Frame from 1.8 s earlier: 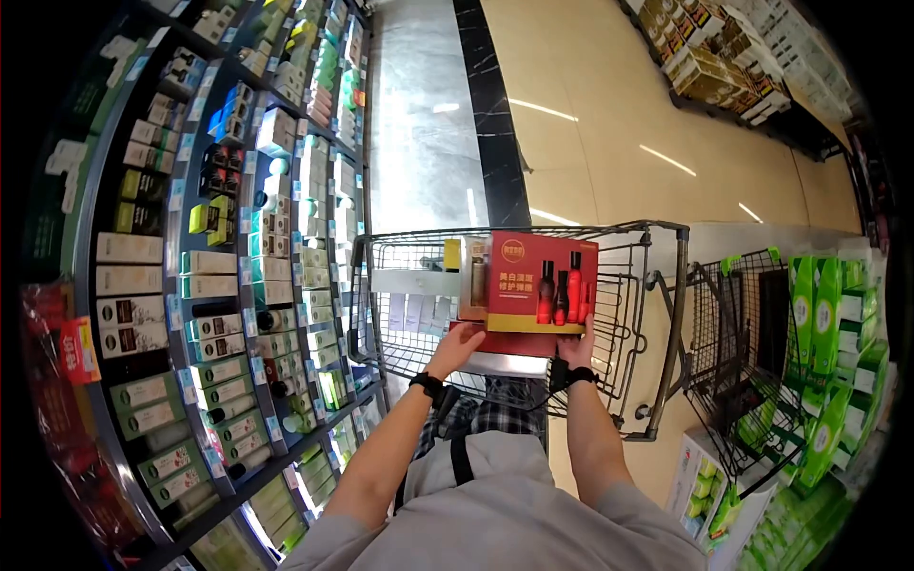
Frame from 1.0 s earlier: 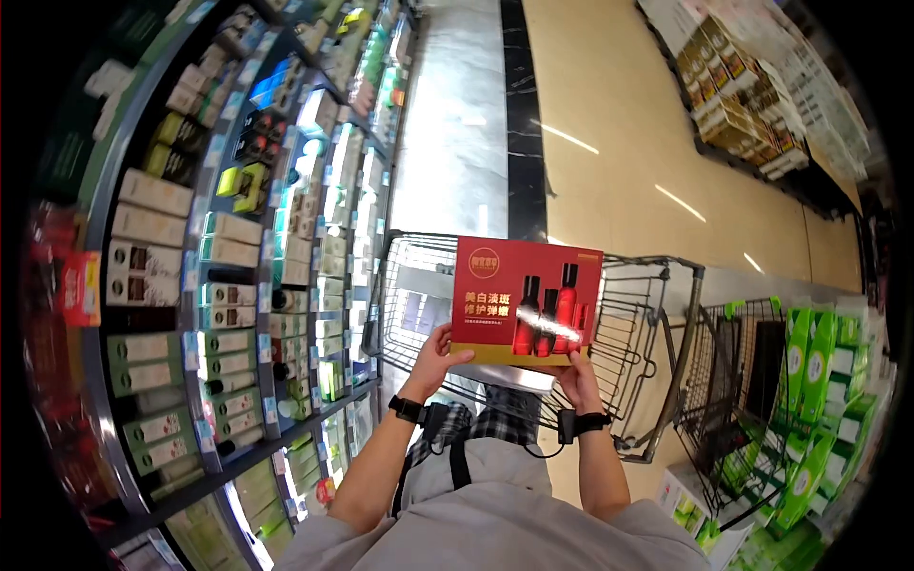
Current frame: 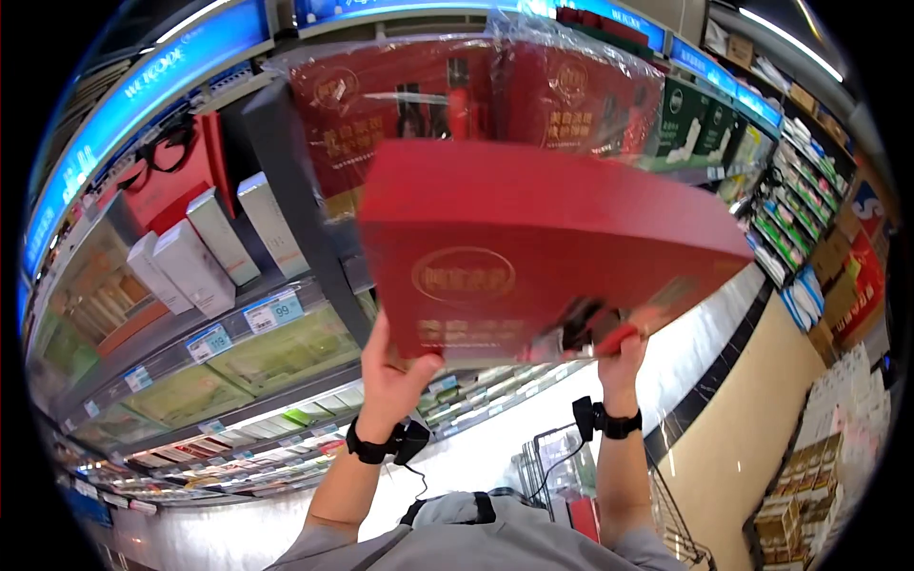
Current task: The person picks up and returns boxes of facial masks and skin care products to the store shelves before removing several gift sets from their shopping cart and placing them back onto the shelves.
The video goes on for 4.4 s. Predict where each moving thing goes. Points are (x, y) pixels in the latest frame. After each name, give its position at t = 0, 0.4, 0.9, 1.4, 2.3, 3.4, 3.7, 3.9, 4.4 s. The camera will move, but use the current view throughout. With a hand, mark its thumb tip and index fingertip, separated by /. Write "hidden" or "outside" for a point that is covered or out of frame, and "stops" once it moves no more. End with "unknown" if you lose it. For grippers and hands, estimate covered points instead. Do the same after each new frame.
red skincare gift box: (536, 250) (456, 129) (450, 138) (453, 149) (421, 135) stops
large wire shopping cart: (571, 485) (571, 485) (571, 485) (571, 485) (571, 485) (571, 485) (618, 523) (628, 533) (637, 549)
left hand: (441, 356)/(403, 287) (367, 236)/(329, 204) (364, 241)/(330, 214) (358, 242)/(336, 228) (352, 187)/(309, 144) (497, 453)/(505, 437) (526, 492)/(538, 476) (525, 519)/(539, 495) (522, 549)/(552, 527)
right hand: (621, 331)/(627, 305) (570, 179)/(566, 161) (553, 169)/(556, 141) (540, 171)/(549, 146) (518, 157)/(546, 129) (543, 479)/(559, 461) (555, 560)/(583, 549) (544, 566)/(561, 558) outside/(557, 567)

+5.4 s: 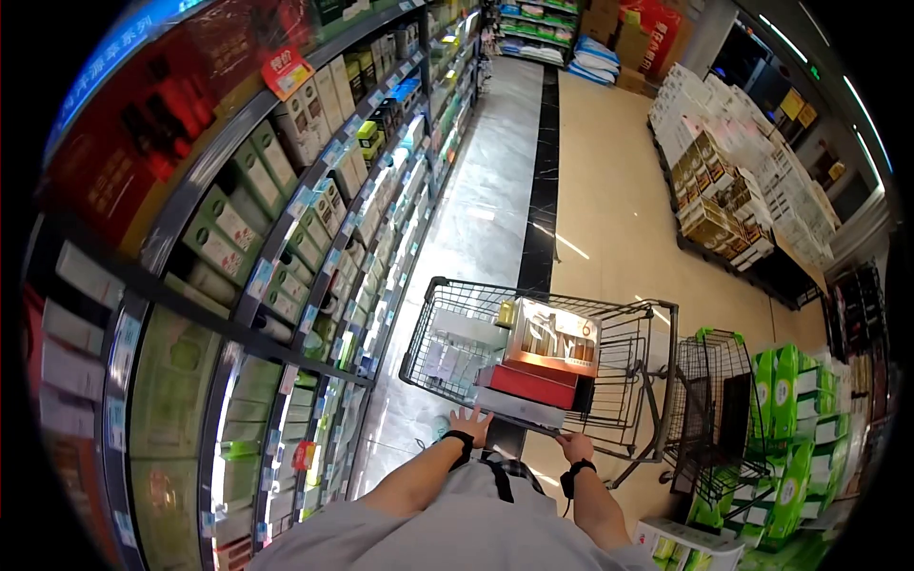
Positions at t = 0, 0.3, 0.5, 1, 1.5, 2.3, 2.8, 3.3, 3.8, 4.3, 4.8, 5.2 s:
large wire shopping cart: (536, 364) (544, 380) (549, 388) (535, 392) (521, 383) stops
slim silver skincare carton: hidden hidden hidden hidden hidden (456, 371) (450, 384) (451, 377) (417, 353) (215, 386) (62, 336) (55, 327)
left hand: (479, 435)/(490, 411) (477, 452)/(484, 424) (475, 454)/(481, 425) (474, 453)/(471, 430) (427, 446)/(423, 434) (456, 402)/(452, 406) (462, 393)/(454, 397) (451, 401)/(445, 402) (397, 373)/(383, 360) (240, 423)/(223, 405) (98, 391)/(75, 372) (84, 373)/(67, 346)
right hand: (557, 433)/(562, 434) (552, 448)/(558, 450) (549, 452)/(554, 452) (541, 462)/(553, 459) (515, 429)/(521, 421) (461, 370)/(464, 363) (452, 380)/(452, 386) (460, 372)/(463, 360) (442, 350)/(446, 335) (226, 416)/(212, 377) (81, 360)/(65, 312) (75, 337)/(62, 296)

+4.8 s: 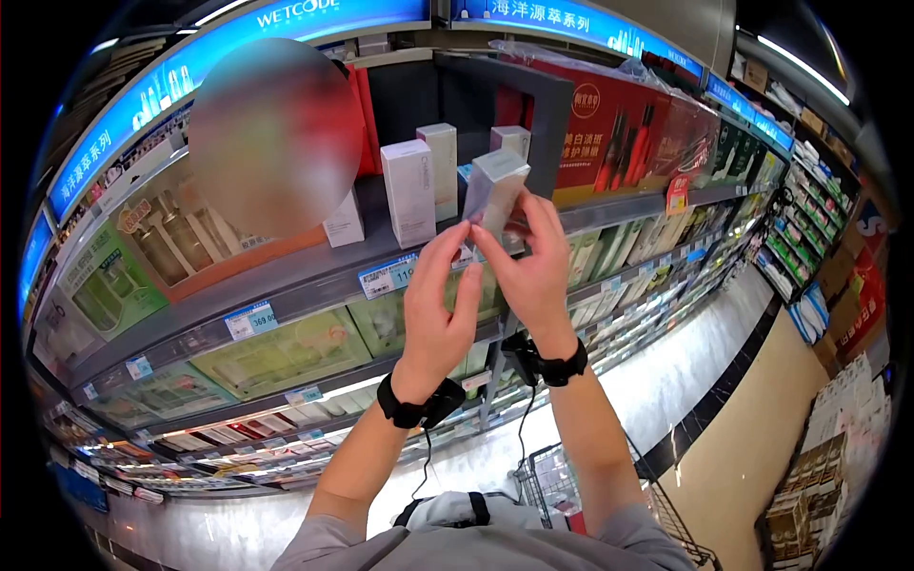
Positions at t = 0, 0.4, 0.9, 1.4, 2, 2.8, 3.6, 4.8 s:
slim silver skincare carton: (494, 193) (473, 172) (476, 173) stops
slim silver skincare carton: (566, 473) (566, 473) (566, 473) (566, 473) (566, 473) (566, 473) (552, 486) (570, 437)
left hand: (476, 265)/(466, 224) (467, 234)/(461, 194) (471, 222)/(460, 188) (476, 215)/(467, 187) (473, 264)/(471, 232) (576, 468)/(574, 466) (538, 494)/(538, 500) (549, 444)/(549, 433)
right hand: (480, 227)/(509, 184) (482, 204)/(503, 166) (490, 212)/(503, 176) (492, 224)/(505, 190) (503, 279)/(513, 252) (595, 477)/(593, 476) (559, 488)/(552, 490) (593, 436)/(597, 426)

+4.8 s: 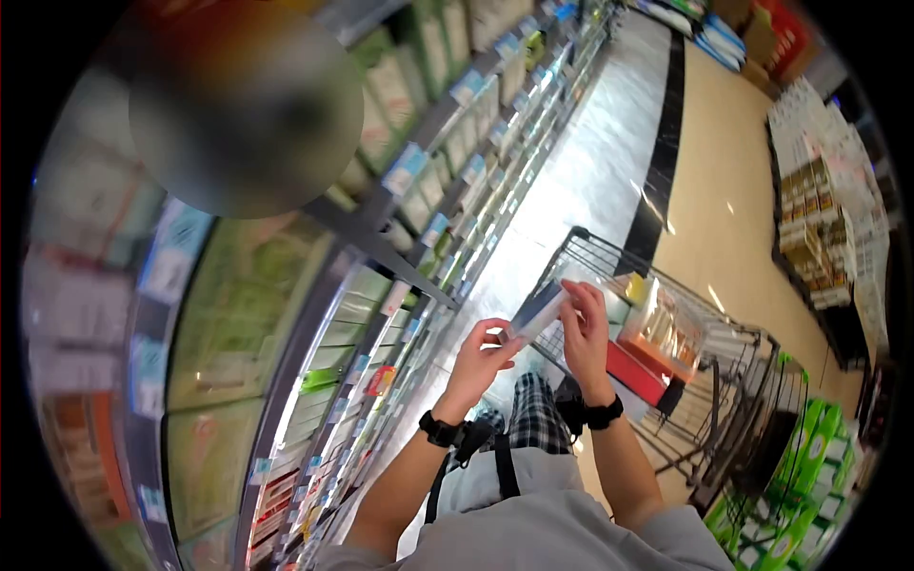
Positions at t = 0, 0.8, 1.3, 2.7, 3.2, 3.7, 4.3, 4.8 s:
slim silver skincare carton: (538, 311) (130, 270) (59, 224) (69, 232) stops
left hand: (517, 339)/(510, 322) (150, 338)/(98, 323) (93, 351)/(51, 314) (121, 333)/(78, 299) (131, 319)/(79, 288) (337, 337)/(315, 302) (543, 355)/(543, 342) (554, 324)/(547, 319)
right hand: (567, 300)/(564, 283) (141, 296)/(105, 246) (72, 249)/(53, 211) (86, 238)/(76, 211) (96, 255)/(70, 234) (367, 261)/(349, 228) (585, 321)/(587, 314) (564, 326)/(566, 328)

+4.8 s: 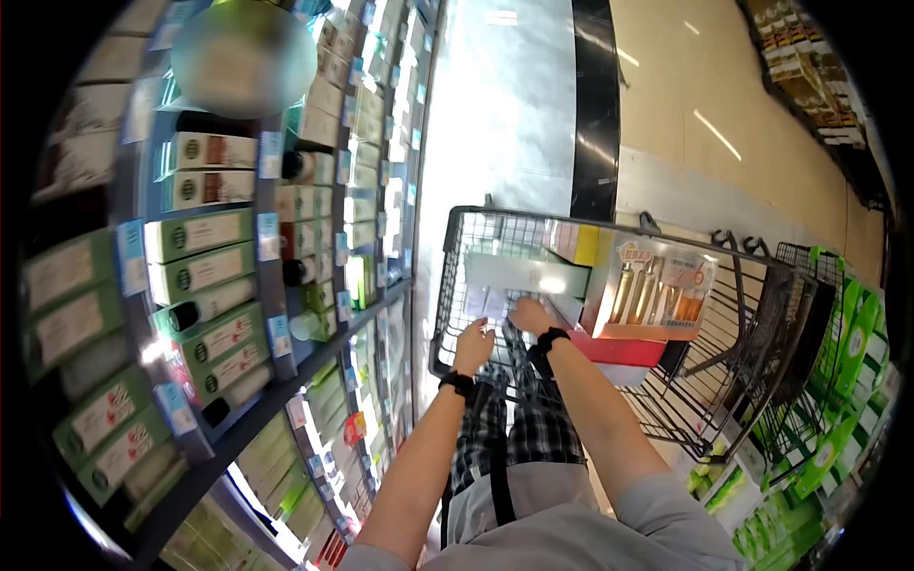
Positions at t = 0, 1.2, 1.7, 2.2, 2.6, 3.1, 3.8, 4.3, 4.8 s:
white skincare carton: (497, 304) (486, 351) (334, 523) outside hidden hidden hidden hidden hidden
left hand: (491, 325)/(484, 314) (469, 362)/(465, 346) (331, 541)/(310, 523) outside unknown
right hand: (510, 312)/(516, 306) (486, 366)/(494, 350) (348, 532)/(345, 517) outside unknown

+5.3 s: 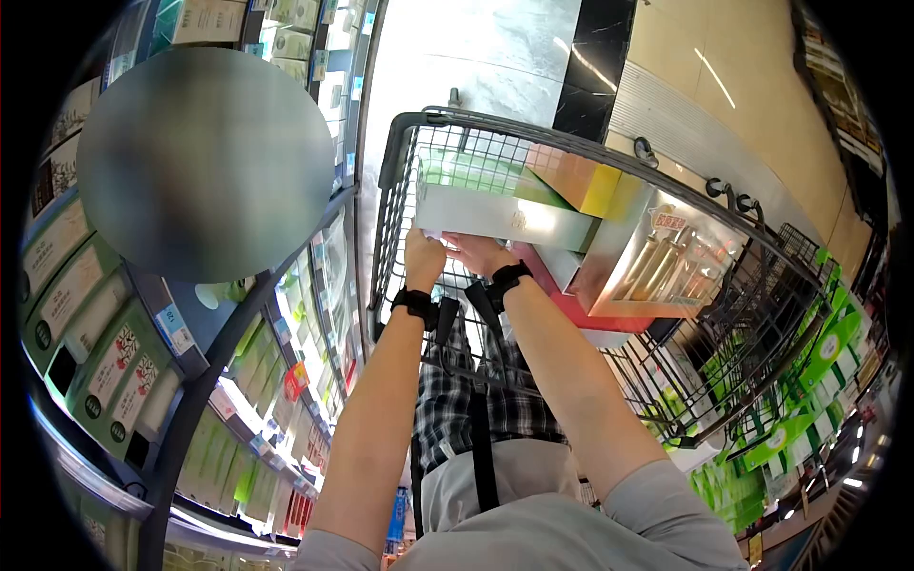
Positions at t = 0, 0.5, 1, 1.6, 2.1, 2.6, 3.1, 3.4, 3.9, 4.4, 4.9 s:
large wire shopping cart: (571, 271) (571, 271) (571, 271) (571, 271) (571, 271) (571, 271) (571, 271) (571, 271) (624, 276) (631, 282) (639, 300)
white skincare carton: (431, 236) (442, 316) outside outside hidden hidden hidden hidden hidden hidden hidden
left hand: (431, 234)/(424, 214) (445, 335)/(421, 300) outside outside unknown
right hand: (448, 222)/(439, 219) (462, 316)/(449, 281) outside outside unknown

